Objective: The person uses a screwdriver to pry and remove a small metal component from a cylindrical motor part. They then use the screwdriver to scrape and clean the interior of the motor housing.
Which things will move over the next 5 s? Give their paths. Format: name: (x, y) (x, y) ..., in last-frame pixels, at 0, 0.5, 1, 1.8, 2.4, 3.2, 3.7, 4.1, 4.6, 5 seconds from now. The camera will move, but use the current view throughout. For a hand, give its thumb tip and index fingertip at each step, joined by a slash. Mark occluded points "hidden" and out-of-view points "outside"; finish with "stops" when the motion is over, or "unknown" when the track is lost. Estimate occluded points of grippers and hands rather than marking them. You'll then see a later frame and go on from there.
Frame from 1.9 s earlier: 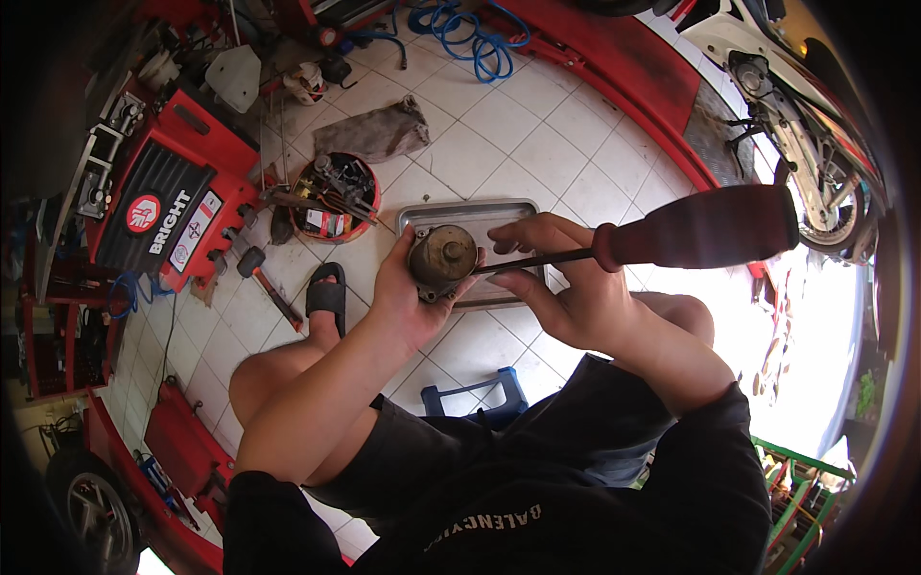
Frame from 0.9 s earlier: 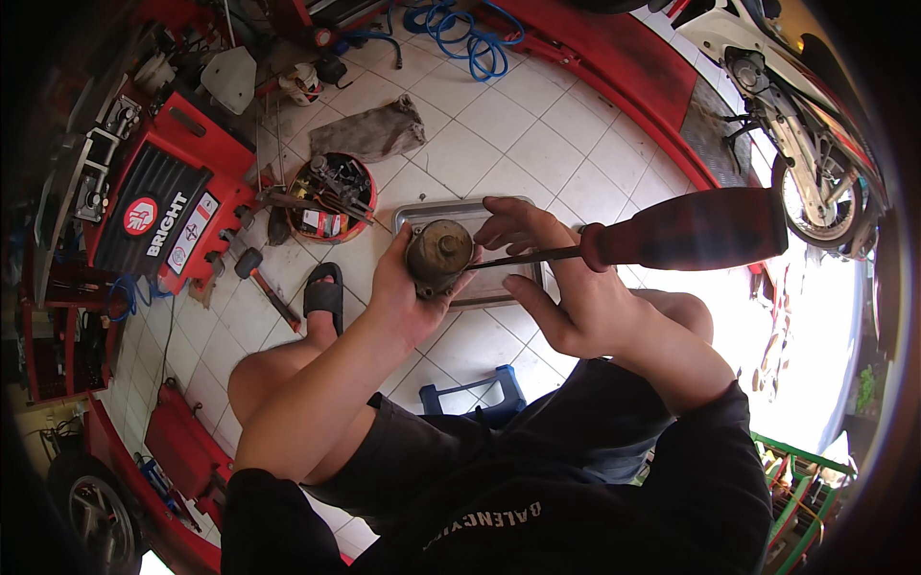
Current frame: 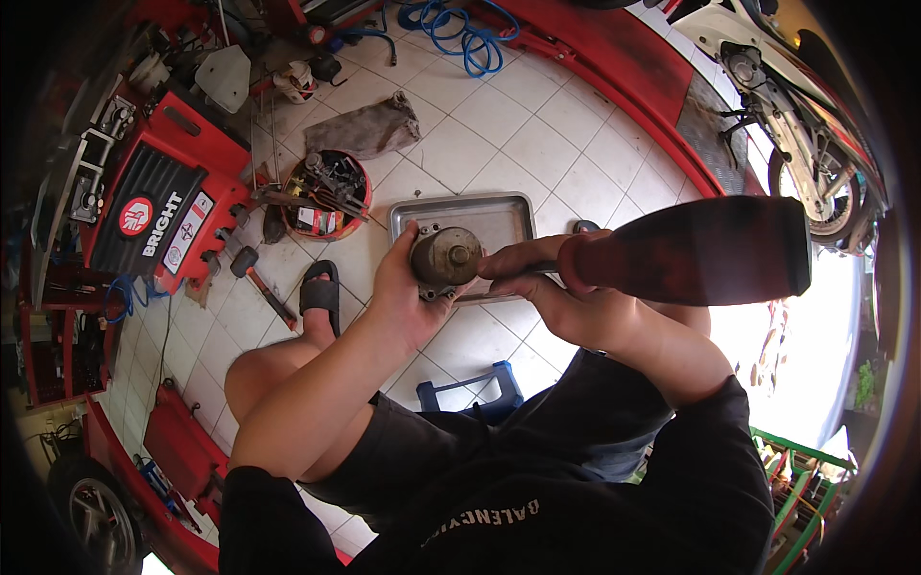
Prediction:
cylindrical metal starter motor: (446, 257) (445, 259) (447, 262) (451, 266) (431, 245) (400, 268) (394, 268) stops
long red-handled screwdriver: (612, 260) (615, 266) (573, 339) (613, 261) (561, 264) (516, 295) (507, 309) stops
left hand: (406, 224)/(449, 229) (407, 222)/(449, 230) (418, 225)/(462, 234) (424, 230)/(463, 237) (406, 210)/(421, 216) (385, 230)/(388, 242) (380, 229)/(379, 238) (381, 225)/(380, 237) (375, 227)/(374, 237) (375, 230)/(371, 235)
right hand: (511, 276)/(496, 269) (507, 295)/(496, 277) (500, 318)/(491, 292) (549, 311)/(578, 184) (638, 295)/(651, 216) (560, 306)/(552, 277) (541, 329)/(529, 299) (537, 332)/(529, 307) (530, 329)/(527, 305) (529, 328)/(527, 304)

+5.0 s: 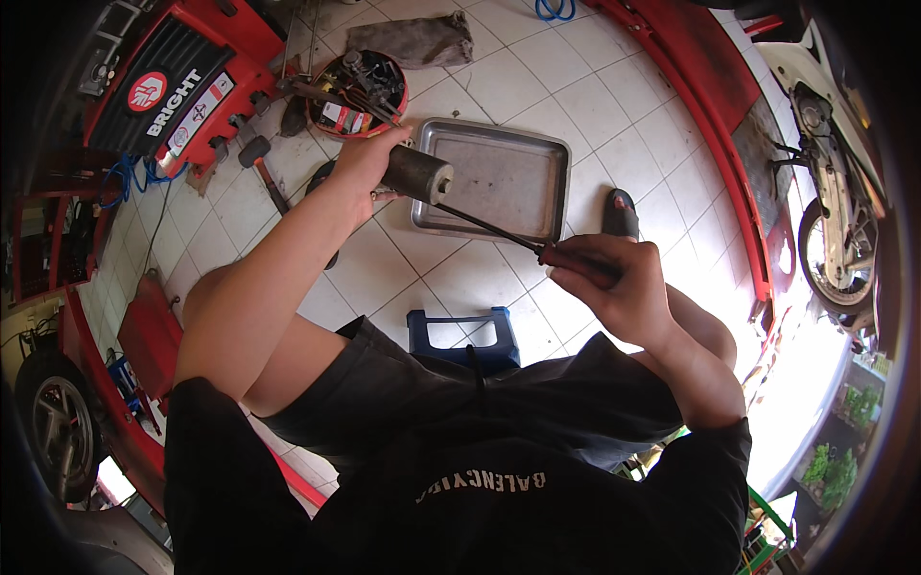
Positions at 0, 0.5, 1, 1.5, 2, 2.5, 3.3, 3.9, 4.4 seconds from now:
cylindrical metal starter motor: (414, 175) (368, 105) (276, 88) (241, 107) (322, 64) (416, 84) (290, 63) (306, 50) (477, 113)
long red-handled screwdriver: (535, 249) (675, 161) (491, 194) (459, 179) (512, 112) (628, 140) (485, 205) (502, 166) (605, 251)
small metal screw: hidden hidden hidden hidden hidden hidden hidden (472, 179) (506, 167)
left hand: (410, 130)/(403, 136) (345, 76)/(369, 85) (237, 80)/(273, 64) (206, 106)/(236, 80) (264, 58)/(300, 31) (364, 68)/(402, 61) (256, 72)/(289, 48) (264, 62)/(296, 36) (422, 82)/(452, 87)
right hand: (562, 275)/(565, 248) (663, 217)/(671, 168) (472, 213)/(478, 206) (445, 193)/(454, 189) (472, 136)/(477, 133) (586, 124)/(584, 126) (464, 216)/(489, 218) (477, 186)/(485, 186) (526, 182)/(534, 157)

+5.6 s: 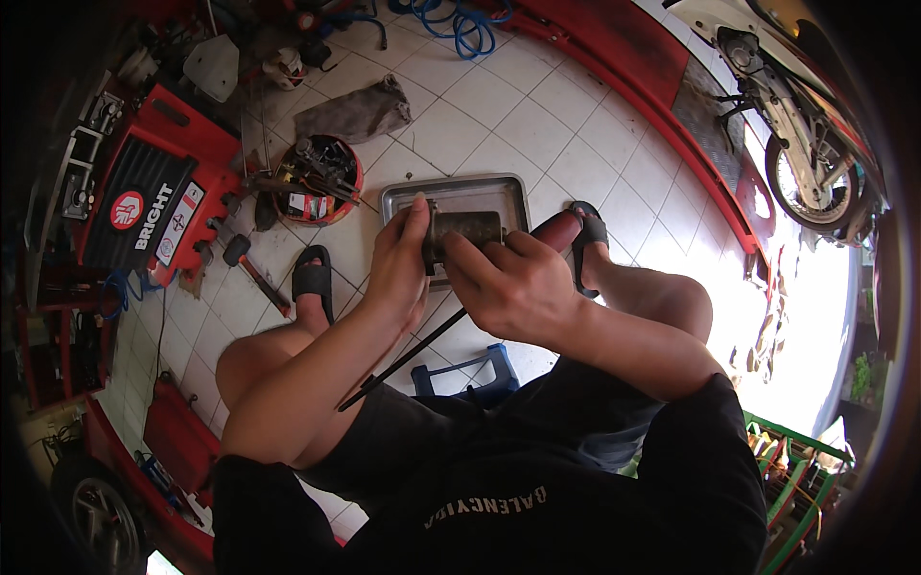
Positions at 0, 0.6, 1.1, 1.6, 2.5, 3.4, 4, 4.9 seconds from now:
cylindrical metal starter motor: (460, 234) (456, 233) (455, 233) (461, 231) (465, 231) (372, 178) (379, 181) (424, 206)
long red-handled screwdriver: (472, 306) (464, 305) (470, 305) (472, 305) (476, 305) (606, 130) (606, 165) (624, 193)
left hand: (415, 195)/(444, 208) (411, 199)/(440, 210) (407, 202)/(446, 205) (412, 199)/(449, 202) (418, 198)/(450, 207) (339, 161)/(373, 148) (341, 170)/(375, 153) (374, 188)/(403, 178)
right hand: (478, 284)/(466, 262) (474, 282)/(456, 260) (478, 283)/(456, 263) (482, 282)/(458, 256) (483, 284)/(457, 256) (617, 107)/(599, 71) (614, 140)/(601, 84) (568, 204)/(537, 198)

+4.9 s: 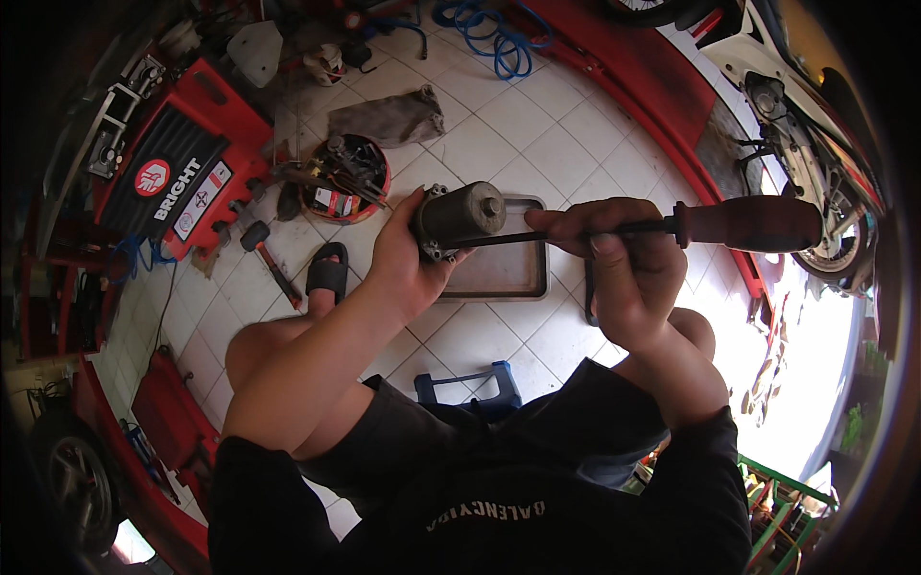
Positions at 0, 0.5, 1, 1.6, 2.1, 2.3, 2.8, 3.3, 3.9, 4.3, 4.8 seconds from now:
cylindrical metal starter motor: (459, 217) (464, 224) (472, 237) (476, 247) (484, 252) (478, 255) (481, 258) (485, 265) stops
long red-handled screwdriver: (655, 226) (643, 237) (642, 240) (641, 237) (647, 252) (642, 233) (652, 269) (645, 246) (643, 247) (643, 240) (646, 270)
left hand: (413, 192)/(443, 187) (421, 197)/(452, 194) (432, 204)/(461, 206) (449, 218)/(480, 222) (452, 221)/(485, 226) (450, 221)/(486, 224) (454, 226)/(490, 230) (458, 231)/(491, 235) stops
right hand: (604, 230)/(579, 221) (587, 241)/(572, 230) (564, 248)/(561, 224) (558, 255)/(543, 220) (554, 264)/(537, 219) (545, 263)/(527, 213) (521, 281)/(518, 235) (537, 280)/(522, 218) (532, 279)/(536, 253) (538, 276)/(534, 224) (545, 285)/(534, 229)

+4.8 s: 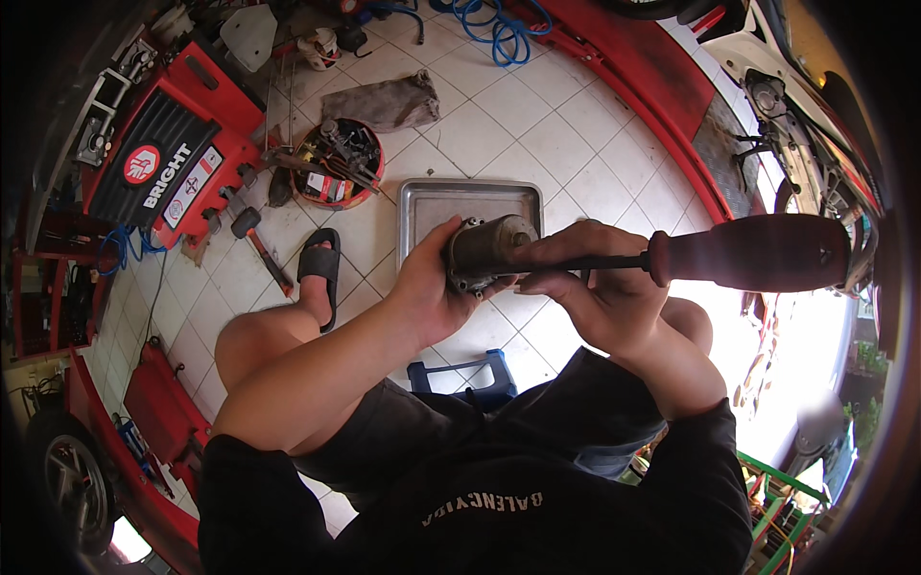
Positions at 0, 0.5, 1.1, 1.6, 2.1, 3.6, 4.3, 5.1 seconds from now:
cylindrical metal starter motor: (489, 250) (491, 254) (488, 259) (484, 251) (414, 203) (364, 222) (375, 214) (443, 165)
long red-handled screwdriver: (655, 259) (656, 270) (654, 286) (646, 297) (569, 228) (502, 274) (512, 258) (552, 211)
left hand: (453, 218)/(493, 225) (459, 221)/(496, 230) (458, 226)/(488, 233) (449, 215)/(475, 218) (373, 170)/(394, 171) (320, 178)/(333, 180) (336, 179)/(355, 183) (404, 129)/(410, 144)
right hand: (550, 272)/(540, 214) (557, 274)/(533, 271) (549, 288)/(529, 275) (677, 312)/(805, 206) (638, 262)/(651, 227) (550, 298)/(543, 275) (559, 275)/(552, 252) (581, 235)/(573, 224)

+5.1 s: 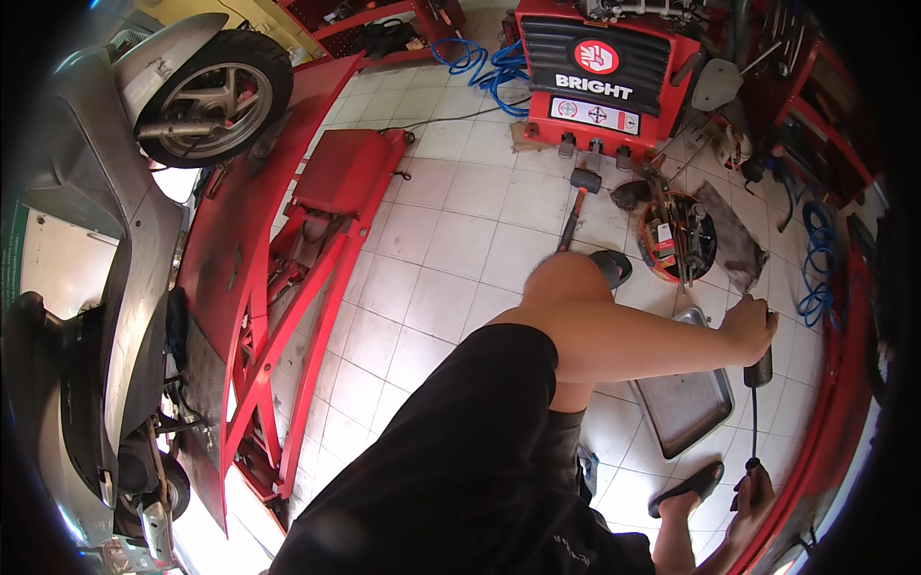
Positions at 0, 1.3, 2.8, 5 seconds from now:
cylindrical metal starter motor: (758, 359) (746, 352) (754, 335) (775, 317)
long red-handled screwdriver: (754, 448) (745, 452) (757, 445) (779, 430)
left hand: (772, 318)/(759, 324) (761, 311)/(744, 329) (767, 293)/(757, 305) (765, 306)/(777, 328)
right hand: (749, 477)/(750, 466) (745, 483)/(750, 471) (755, 491)/(760, 475) (765, 417)/(778, 406)

